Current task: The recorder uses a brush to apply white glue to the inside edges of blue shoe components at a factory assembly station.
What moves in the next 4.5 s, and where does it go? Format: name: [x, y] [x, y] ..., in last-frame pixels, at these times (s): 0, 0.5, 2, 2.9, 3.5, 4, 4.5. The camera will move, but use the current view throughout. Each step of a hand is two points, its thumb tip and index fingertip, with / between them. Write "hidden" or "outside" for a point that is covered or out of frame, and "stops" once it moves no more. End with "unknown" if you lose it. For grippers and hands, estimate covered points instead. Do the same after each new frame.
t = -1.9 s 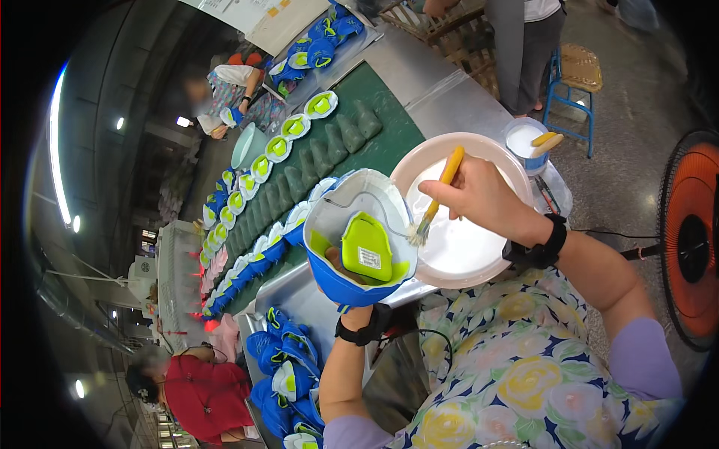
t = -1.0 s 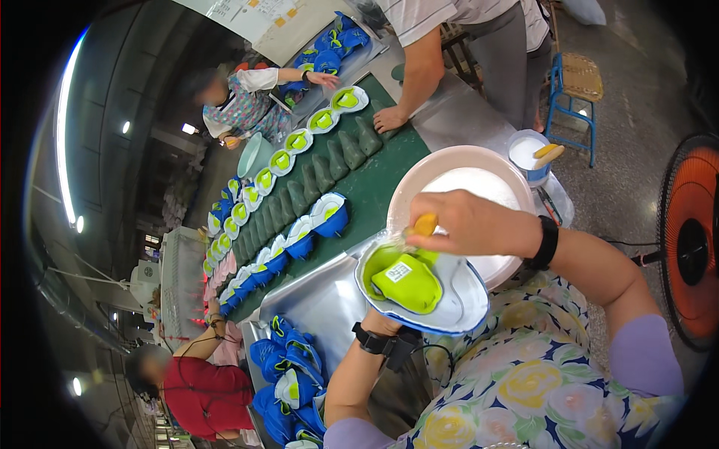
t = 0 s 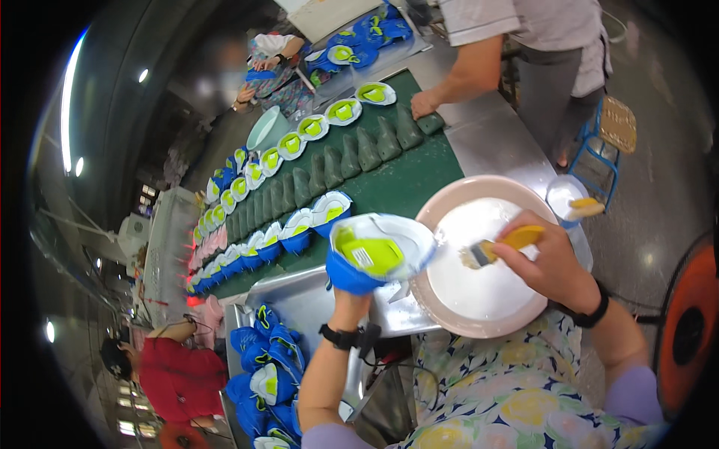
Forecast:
yellow-handled glue brush: [502, 246] [539, 251] [471, 288] [514, 224] [494, 275] [472, 284] [509, 244]
blue shoe upper with green tongue: [377, 254] [353, 202] stops
blue shoe upper with green tongue: hidden hidden [327, 328] [471, 306] [442, 307] [494, 339] [496, 319]
left hand: [352, 255]/[360, 240] [338, 224]/[323, 219] [317, 318]/[315, 304] [382, 261]/[398, 243] [372, 263]/[389, 251] [394, 272]/[413, 259] [423, 273]/[434, 254]
right hand: [498, 255]/[506, 243] [540, 246]/[542, 242] [467, 302]/[472, 286] [499, 228]/[520, 218] [483, 280]/[495, 266] [463, 302]/[472, 284] [507, 260]/[514, 245]

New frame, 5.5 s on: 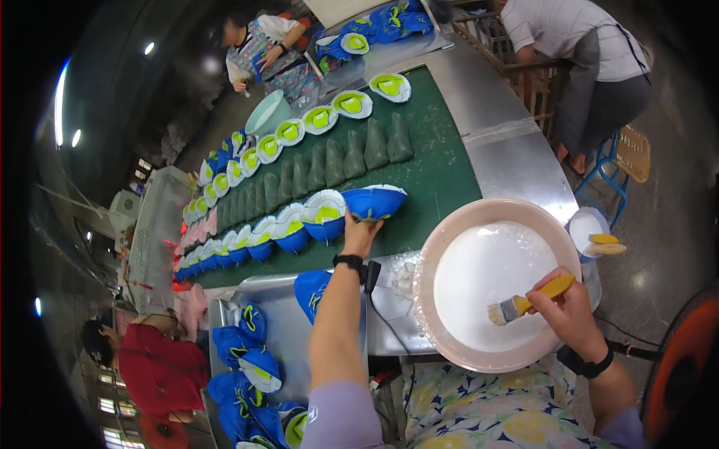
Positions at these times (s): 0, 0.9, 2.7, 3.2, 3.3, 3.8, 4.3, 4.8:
yellow-handled glue brush: [530, 300] [531, 280] [495, 368] [552, 290] [544, 297] [558, 253] [549, 274] [555, 294]
blue shoe upper with green tongue: [312, 293] [310, 271] [482, 376] [495, 356] [500, 352] [455, 265] [395, 179] [446, 191]
left hand: [369, 211]/[361, 199] [291, 292]/[276, 275] [423, 292]/[439, 273] [425, 301]/[446, 279] [428, 294]/[447, 273] [390, 254]/[399, 242] [397, 207]/[401, 199] [341, 257]/[323, 241]
right hand: [536, 296]/[539, 290] [518, 297]/[530, 278] [494, 372]/[508, 354] [544, 302]/[550, 285] [540, 311]/[546, 294] [554, 262]/[563, 250] [559, 272]/[561, 268] [550, 294]/[555, 291]

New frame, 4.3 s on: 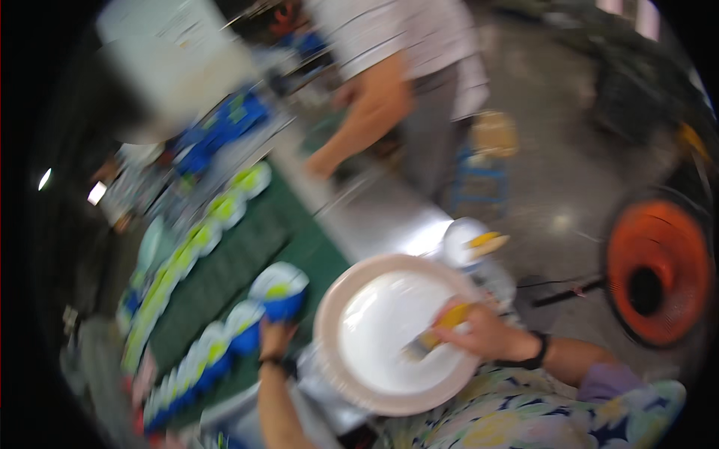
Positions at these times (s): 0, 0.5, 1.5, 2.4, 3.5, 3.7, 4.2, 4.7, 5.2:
yellow-handled glue brush: [438, 331] [450, 348] [456, 351] [390, 358] [426, 311] [419, 324] [424, 349] [411, 322] [424, 352]
blue shoe upper with green tongue: [279, 291] [316, 323] stops
blue shoe upper with green tongue: hidden hidden hidden hidden [345, 350] [341, 357] [376, 377] [392, 373] [380, 381]
left hand: [300, 307]/[301, 298] [266, 373]/[247, 363] [263, 416]/[226, 410] [297, 429]/[294, 419] [353, 377]/[334, 363] [347, 365]/[326, 351] [321, 362]/[336, 343] [344, 358]/[360, 338] [332, 362]/[346, 337]
right hand: [447, 325]/[450, 319] [442, 353]/[450, 345] [449, 356]/[456, 346] [405, 375]/[400, 357] [415, 309]/[427, 296] [411, 321]/[423, 314] [420, 361]/[424, 341] [406, 336]/[412, 315] [428, 364]/[427, 352]

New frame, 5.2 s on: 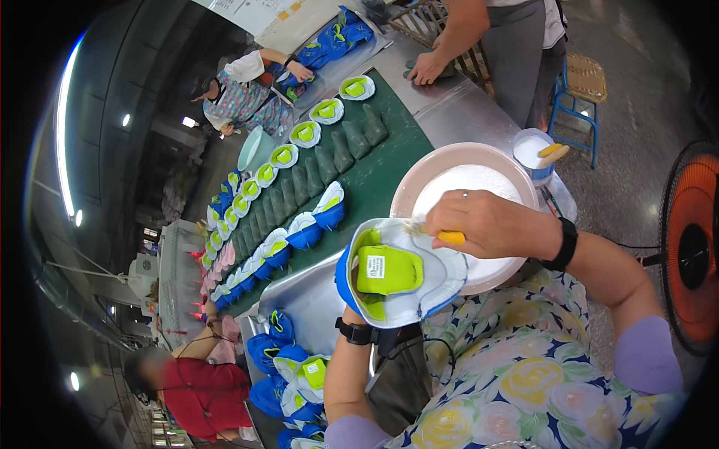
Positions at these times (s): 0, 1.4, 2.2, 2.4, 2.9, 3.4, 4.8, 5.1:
yellow-handled glue brush: [438, 233] [516, 210] [455, 237] [461, 225] [490, 183] [455, 151] [451, 185] [470, 189]
blue shoe upper with green tongue: [329, 207] [326, 199] [335, 192] stops
blue shoe upper with green tongue: [400, 272] [357, 178] stops
blue shoe upper with green tongue: hidden [305, 355] [345, 274] [375, 280] [356, 256] [397, 232] [446, 253] [440, 253]
left hand: [362, 252]/[381, 234] [340, 215]/[328, 210] [331, 306]/[327, 287] [368, 314]/[369, 295] [353, 258]/[344, 244] [379, 251]/[374, 234] [401, 250]/[427, 233] [402, 243]/[417, 232]
right hand: [441, 249]/[440, 234] [515, 196]/[517, 192] [452, 247]/[459, 236] [458, 234]/[463, 222] [486, 190]/[491, 180] [450, 157]/[462, 145] [451, 195]/[453, 182] [469, 201]/[473, 190]

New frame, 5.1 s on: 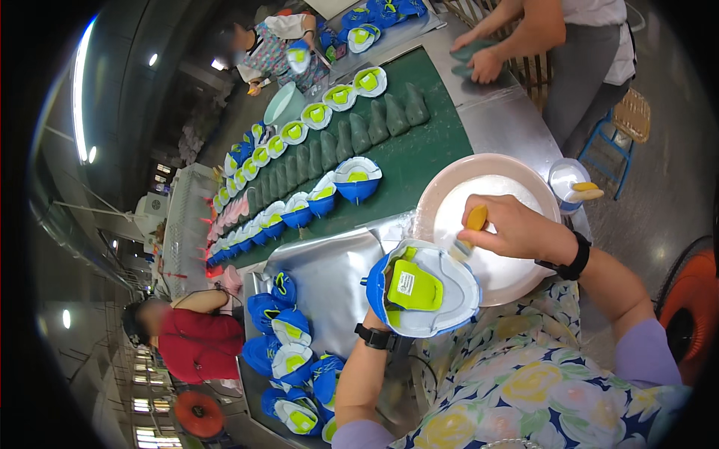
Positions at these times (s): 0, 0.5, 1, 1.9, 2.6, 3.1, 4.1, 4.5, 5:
yellow-handled glue brush: [471, 230] [475, 208] [530, 210] [539, 231] [556, 241] [559, 250] [514, 218] [477, 184] [513, 197]
blue shoe upper with green tongue: [422, 288] [425, 274] [389, 166] hidden hidden hidden hidden hidden hidden
blue shoe upper with green tongue: hidden hidden hidden [342, 431] [342, 431] [334, 374] [286, 330] [417, 274] [430, 217]
blue shoe upper with green tongue: hidden hidden hidden [341, 371] [336, 288] [393, 284] stops
blue shoe upper with green tongue: hidden hidden hidden [364, 390] [338, 318] [338, 290] stops
left hand: [393, 261]/[412, 249] [383, 250]/[403, 241] [385, 177]/[381, 168] [334, 413]/[330, 419] [293, 381]/[287, 377] [324, 367]/[320, 363] [290, 327]/[280, 315] [363, 263]/[352, 241] [422, 245]/[399, 217]
right hand: [465, 245]/[474, 231] [470, 222]/[483, 206] [531, 206]/[536, 203] [545, 215]/[544, 217] [564, 227]/[563, 228] [564, 240]/[563, 237] [508, 228]/[512, 216] [478, 188]/[487, 171] [502, 194]/[510, 191]

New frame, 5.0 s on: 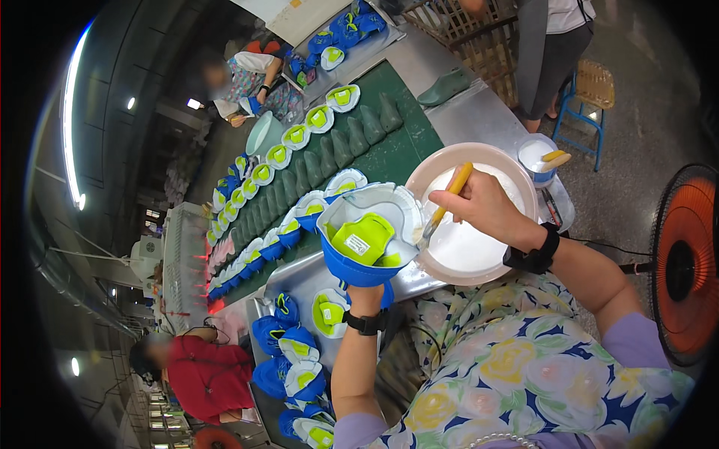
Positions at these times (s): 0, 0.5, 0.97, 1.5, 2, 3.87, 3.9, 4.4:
yellow-handled glue brush: [446, 202] [443, 234] [443, 241] [446, 219] [461, 191] [510, 199] [510, 198] [485, 193]
blue shoe upper with green tongue: [368, 233] [361, 238] [358, 228] [373, 219] [411, 237] [370, 180] [367, 179] [368, 166]
blue shoe upper with green tongue: [384, 295] [384, 295] [384, 295] [384, 295] [384, 295] [384, 295] [384, 295] [411, 276]
left hand: [384, 258]/[359, 238] [378, 258]/[366, 244] [369, 254]/[357, 240] [356, 243]/[322, 227] [374, 233]/[382, 216] [370, 197]/[365, 191] [370, 197]/[360, 191] [375, 267]/[392, 247]
right hand: [433, 202]/[445, 197] [437, 239]/[450, 223] [437, 250]/[450, 233] [433, 217]/[448, 217] [456, 204]/[463, 192] [510, 197]/[512, 190] [510, 196]/[512, 190] [482, 196]/[486, 191]

